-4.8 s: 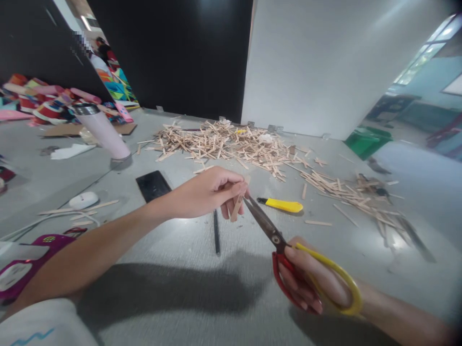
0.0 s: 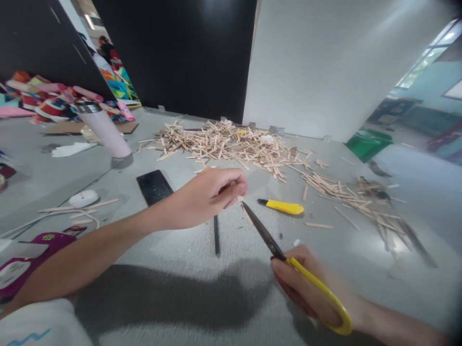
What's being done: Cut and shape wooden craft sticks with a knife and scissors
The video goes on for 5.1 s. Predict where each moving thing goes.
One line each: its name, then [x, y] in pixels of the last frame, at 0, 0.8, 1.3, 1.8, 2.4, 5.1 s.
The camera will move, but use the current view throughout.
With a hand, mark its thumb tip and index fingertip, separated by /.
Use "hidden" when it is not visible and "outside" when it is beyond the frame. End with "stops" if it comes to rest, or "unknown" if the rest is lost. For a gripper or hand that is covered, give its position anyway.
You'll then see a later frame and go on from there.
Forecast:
red and yellow scissors: [284, 261] [284, 261] [284, 241] [278, 235] [281, 235] [295, 230]
notched wooden craft stick: [243, 205] [234, 214] [242, 183] [246, 180] [237, 183] [189, 226]
left hand: [249, 186]/[237, 202] [248, 196]/[232, 207] [239, 168]/[238, 177] [241, 170]/[241, 175] [239, 183]/[237, 188] [225, 128]/[250, 165]
right hand: [264, 264]/[298, 296] [267, 260]/[300, 303] [264, 241]/[295, 260] [269, 236]/[284, 243] [273, 239]/[288, 243] [283, 172]/[293, 147]

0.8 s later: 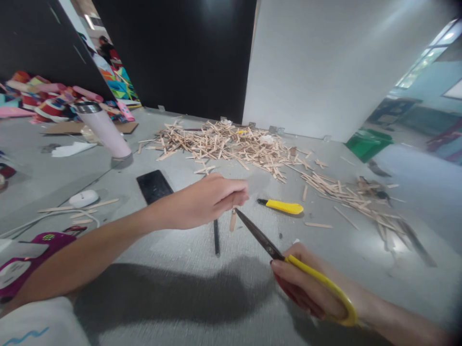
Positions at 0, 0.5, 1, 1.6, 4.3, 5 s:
red and yellow scissors: [283, 260] [283, 241] [277, 235] [281, 235] [295, 230] [295, 230]
notched wooden craft stick: [234, 213] [241, 182] [245, 180] [237, 183] [189, 226] [189, 226]
marked wooden craft stick: hidden hidden hidden hidden [208, 197] [216, 193]
yellow and black utility knife: [282, 206] [282, 206] [282, 206] [282, 206] [282, 206] [294, 200]
left hand: [248, 195]/[231, 207] [238, 168]/[238, 177] [240, 170]/[241, 175] [239, 182]/[237, 187] [224, 128]/[249, 165] [204, 200]/[203, 198]
right hand: [266, 260]/[299, 302] [264, 241]/[294, 260] [269, 236]/[284, 243] [272, 238]/[287, 243] [283, 172]/[292, 147] [300, 206]/[299, 207]

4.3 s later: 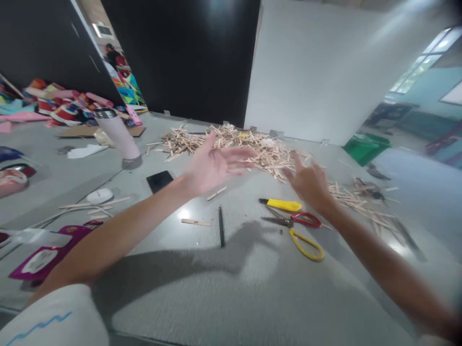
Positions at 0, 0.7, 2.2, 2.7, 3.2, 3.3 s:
marked wooden craft stick: [217, 193] [220, 192] [273, 197] [272, 189] [257, 206] [257, 209]
yellow and black utility knife: [282, 204] [293, 200] stops
left hand: [232, 133]/[253, 165] [209, 199]/[208, 198] [248, 200]/[254, 204] [254, 190]/[255, 193] [247, 197]/[250, 204] [252, 202]/[249, 208]
right hand: [283, 173]/[291, 150] [300, 206]/[299, 207] stops

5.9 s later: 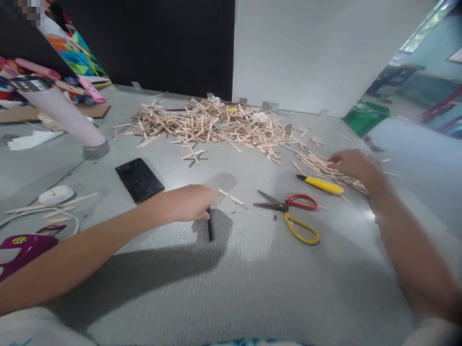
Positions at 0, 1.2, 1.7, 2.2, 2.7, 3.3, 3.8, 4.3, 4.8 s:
yellow and black utility knife: [321, 185] [321, 185] [321, 185] [321, 185] [321, 185] [321, 185] [318, 183] [288, 184] [292, 186]
left hand: [204, 216]/[201, 215] [220, 209]/[224, 209] [235, 235]/[248, 235] [237, 235]/[243, 234] [241, 233]/[244, 231] [246, 236]/[250, 231] [250, 240]/[250, 239] [252, 242]/[252, 242] [255, 243]/[256, 245]
right hand: [327, 164]/[330, 162] [269, 218]/[268, 226] [307, 173]/[292, 168] [290, 204]/[287, 207] [291, 203]/[290, 206] [286, 205]/[280, 206] [318, 184]/[318, 177] [282, 195]/[284, 187] [292, 190]/[288, 191]

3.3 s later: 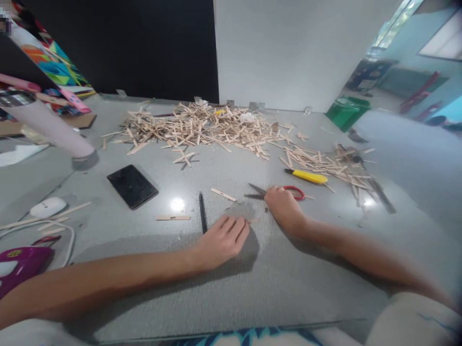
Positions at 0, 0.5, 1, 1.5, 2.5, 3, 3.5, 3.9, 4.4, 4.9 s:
plain wooden craft stick: [247, 221] [247, 221] [245, 222] [248, 222] [245, 220] [244, 219] [241, 214] [238, 213] stops
yellow and black utility knife: [308, 176] [304, 175] [276, 178] [280, 180] [287, 173] stops
black pen: [203, 214] [203, 214] [203, 214] [203, 214] [203, 214] [261, 179] [262, 203] stops
left hand: [240, 228]/[243, 224] [244, 232]/[244, 231] [246, 234]/[246, 234] [248, 235]/[249, 237] [253, 246]/[250, 245] [251, 240]/[246, 228] [250, 237]/[243, 220] stops
right hand: [276, 197]/[271, 199] [304, 176]/[304, 170] [273, 189]/[274, 181] [281, 183]/[278, 185] [218, 207]/[196, 207] [246, 174]/[242, 173] [236, 213]/[245, 215] [237, 207]/[249, 213] [239, 209]/[254, 217] [239, 210]/[254, 217]

